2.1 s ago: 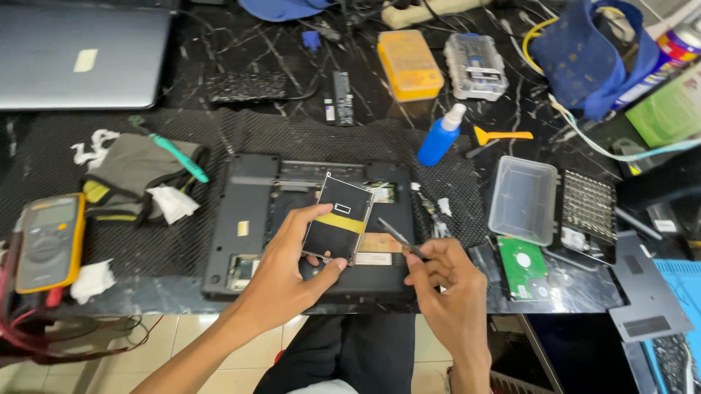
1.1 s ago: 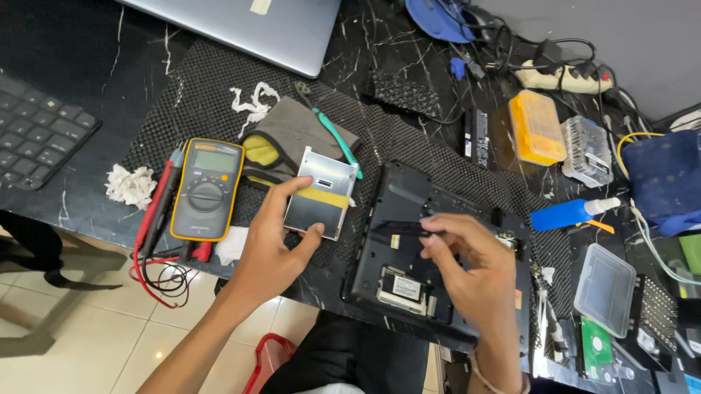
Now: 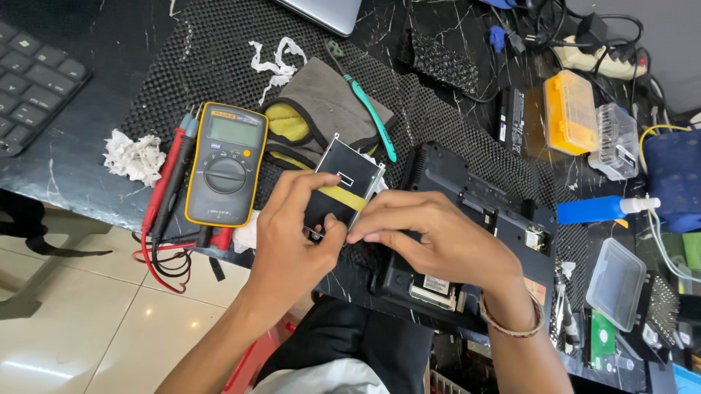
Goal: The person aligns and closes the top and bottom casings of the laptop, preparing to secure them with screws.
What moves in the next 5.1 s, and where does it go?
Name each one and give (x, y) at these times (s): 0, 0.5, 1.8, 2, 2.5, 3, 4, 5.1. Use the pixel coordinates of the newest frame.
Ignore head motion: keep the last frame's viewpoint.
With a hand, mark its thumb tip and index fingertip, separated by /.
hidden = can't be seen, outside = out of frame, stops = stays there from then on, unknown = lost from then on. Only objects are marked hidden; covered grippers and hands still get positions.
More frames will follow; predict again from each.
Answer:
metal drive caddy with yellow tape: (342, 190) (327, 185) (329, 200) (335, 201) (323, 210) (323, 210) (323, 210) (340, 221)
left hand: (328, 225)/(338, 187) (309, 221)/(320, 183) (309, 223)/(327, 195) (313, 228)/(331, 203) (358, 273)/(361, 248) (329, 269)/(339, 271) (340, 276)/(354, 279) (363, 283)/(390, 267)
right hand: (367, 243)/(348, 246) (356, 244)/(335, 251) (344, 244)/(330, 257) (348, 242)/(335, 252) (353, 245)/(345, 234) (363, 243)/(350, 225) (364, 298)/(377, 239) (364, 299)/(386, 227)

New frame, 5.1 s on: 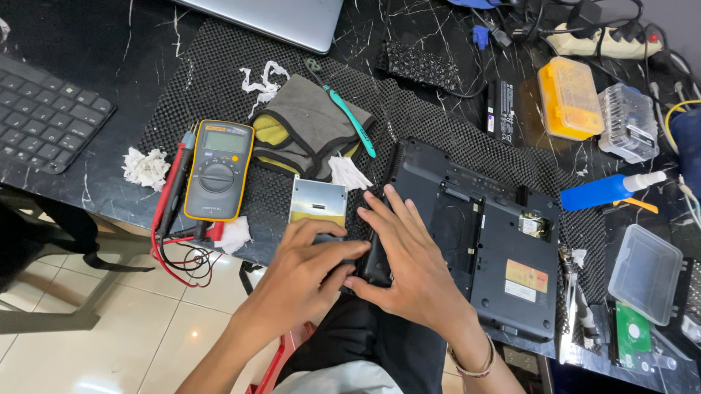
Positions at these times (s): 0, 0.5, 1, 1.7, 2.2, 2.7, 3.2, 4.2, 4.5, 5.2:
metal drive caddy with yellow tape: (318, 212) (313, 217) (363, 230) (490, 282) (542, 296) (623, 325) (629, 337) (617, 325) (641, 335) (637, 337)
hard drive with white label and green circuit board: (634, 334) (634, 334) (634, 334) (634, 334) (634, 334) (634, 334) (637, 338) (651, 347) (646, 331) (624, 313)
left hand: (346, 270)/(367, 252) (341, 268)/(360, 250) (361, 287)/(379, 284) (479, 284)/(485, 284) (536, 293)/(543, 287) (603, 320)/(619, 315) (611, 336)/(627, 323) (598, 328)/(615, 314) (630, 346)/(636, 328) (632, 336)/(622, 327)
right hand: (346, 284)/(361, 216) (346, 284)/(360, 221) (406, 251)/(410, 239) (513, 279)/(517, 269) (556, 303)/(576, 284) (659, 358)/(663, 344) (617, 358)/(633, 355) (696, 389)/(679, 379) outside/(667, 361) (677, 359)/(648, 340)

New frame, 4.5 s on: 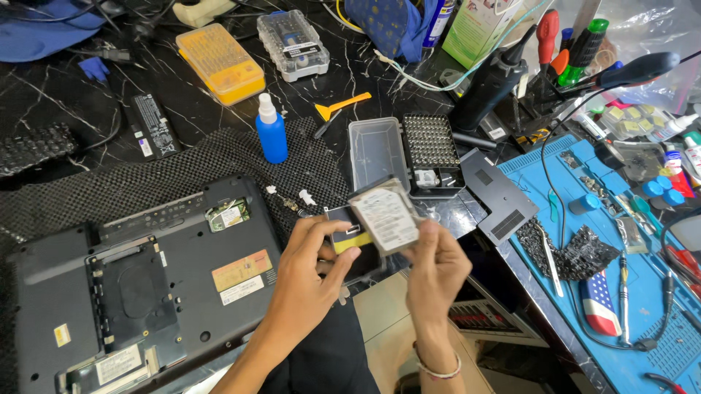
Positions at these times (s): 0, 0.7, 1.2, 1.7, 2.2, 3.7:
metal drive caddy with yellow tape: (353, 242) (341, 252) (342, 242) (329, 244) (326, 254) (254, 297)
hard drive with white label and green circuit board: (387, 218) (345, 228) (344, 227) (331, 234) (328, 244) (258, 293)
left hand: (354, 257)/(352, 236) (341, 252)/(327, 253) (325, 255)/(320, 236) (336, 262)/(309, 208) (323, 255)/(304, 201) (265, 311)/(224, 243)
right hand: (426, 230)/(406, 234) (388, 238)/(373, 235) (374, 247)/(369, 228) (350, 254)/(354, 228) (345, 259)/(328, 241) (324, 251)/(324, 250)

